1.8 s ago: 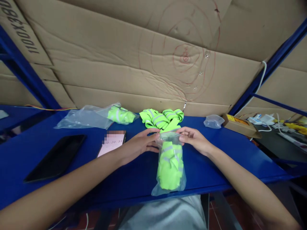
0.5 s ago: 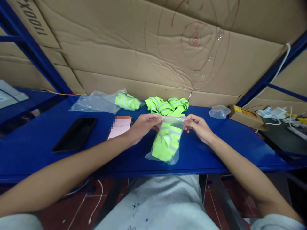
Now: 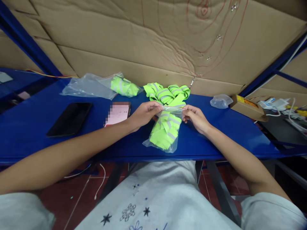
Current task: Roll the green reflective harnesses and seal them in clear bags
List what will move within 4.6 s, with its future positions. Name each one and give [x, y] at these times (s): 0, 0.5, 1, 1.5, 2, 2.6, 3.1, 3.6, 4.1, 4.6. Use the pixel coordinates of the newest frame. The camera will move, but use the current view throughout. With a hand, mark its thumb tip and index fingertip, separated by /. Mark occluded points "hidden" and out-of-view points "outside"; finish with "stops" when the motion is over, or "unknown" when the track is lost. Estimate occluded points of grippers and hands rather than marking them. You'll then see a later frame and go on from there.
clear bag with rolled green harness: [165, 130] [165, 133] [166, 136] [168, 137] [166, 138] [166, 141] [166, 142] [166, 144] stops
left hand: [168, 108]/[164, 111] [169, 110]/[164, 114] [172, 114]/[173, 115] [172, 113]/[172, 116] [171, 118]/[169, 119] [171, 120]/[170, 121] [171, 122]/[170, 122] [171, 123]/[171, 123] [171, 123]/[170, 124] [173, 124]/[171, 126]
right hand: [181, 112]/[183, 114] [177, 113]/[180, 116] [176, 116]/[174, 121] [176, 117]/[175, 121] [173, 120]/[174, 119] [172, 122]/[173, 121] [171, 125]/[173, 124] [171, 127]/[173, 124] stops

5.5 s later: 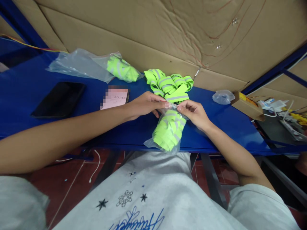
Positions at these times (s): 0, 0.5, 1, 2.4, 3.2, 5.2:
clear bag with rolled green harness: [168, 129] [172, 121] [172, 121] [171, 123] [171, 123] [197, 95]
left hand: [171, 106]/[171, 108] [168, 98]/[170, 103] [164, 96]/[167, 101] [165, 102]/[163, 101] [165, 102]/[164, 102] [137, 78]/[127, 63]
right hand: [176, 108]/[177, 110] [181, 103]/[183, 104] [179, 103]/[182, 105] [177, 104]/[180, 107] [178, 104]/[180, 107] [204, 96]/[205, 89]

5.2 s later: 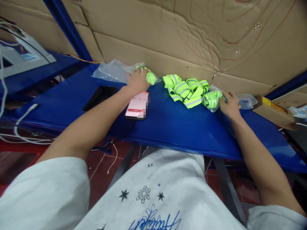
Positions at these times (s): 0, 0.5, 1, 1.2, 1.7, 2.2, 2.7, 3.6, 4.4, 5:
clear bag with rolled green harness: [213, 99] [219, 99] stops
clear bag with rolled green harness: [147, 76] [181, 73] [182, 82] [183, 88] [185, 95] [184, 101] [186, 97] [153, 76] stops
green reflective harness with black buckle: [187, 94] [187, 94] [187, 94] [187, 94] [187, 94] [187, 94] [187, 94] [187, 94] [184, 97] [179, 105]
left hand: [157, 83]/[149, 70] [171, 69]/[174, 75] [171, 77]/[174, 83] [171, 83]/[170, 82] [183, 97]/[177, 99] [188, 112]/[177, 107] [186, 119]/[187, 96] [170, 94]/[172, 80] [173, 109]/[176, 104] [173, 108]/[181, 96]
right hand: [220, 100]/[222, 93] [191, 90]/[192, 85] [192, 96]/[191, 102] [197, 93]/[195, 99] [189, 97]/[189, 100] [182, 103]/[185, 107] [190, 100]/[189, 101] [179, 113]/[176, 110] [184, 105]/[181, 102] [181, 108]/[180, 98]

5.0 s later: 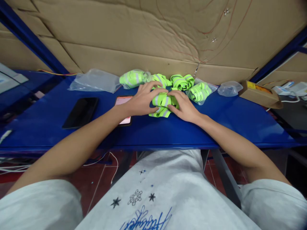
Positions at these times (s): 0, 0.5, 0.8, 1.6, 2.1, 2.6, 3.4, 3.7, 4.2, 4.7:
green reflective harness with black buckle: [163, 104] [162, 100] [164, 101] [162, 105] [161, 105] [165, 105] [167, 106] [164, 111] [163, 116] [163, 117]
left hand: [160, 108]/[166, 94] [158, 95]/[156, 94] [166, 107]/[164, 82] [165, 99]/[161, 87] [165, 97]/[162, 87] [154, 75]/[159, 86] [158, 100]/[159, 86] [161, 99]/[160, 88] [163, 105]/[165, 98] [161, 106]/[165, 99]
right hand: [167, 106]/[166, 97] [169, 107]/[168, 88] [169, 99]/[172, 95] [167, 105]/[171, 83] [161, 115]/[165, 90] [173, 96]/[172, 89] [198, 80]/[196, 69] [169, 104]/[171, 87] [166, 110]/[167, 92] [165, 110]/[167, 97]

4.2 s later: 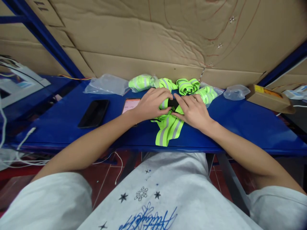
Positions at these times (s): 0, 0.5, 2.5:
green reflective harness with black buckle: [169, 118] [169, 119] [185, 87]
left hand: [169, 108]/[171, 101] [167, 108]/[171, 102] [72, 31]/[72, 42]

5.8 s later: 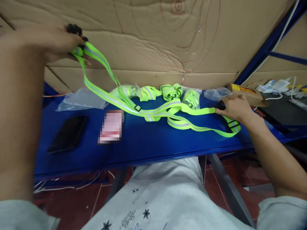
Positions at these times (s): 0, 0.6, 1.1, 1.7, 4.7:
green reflective harness with black buckle: [161, 111] [174, 116] [180, 116] [180, 115] [171, 104]
right hand: [214, 109]/[216, 106] [192, 105]/[192, 81] [180, 102]/[174, 78] [180, 106]/[178, 75] [174, 89]/[182, 61]

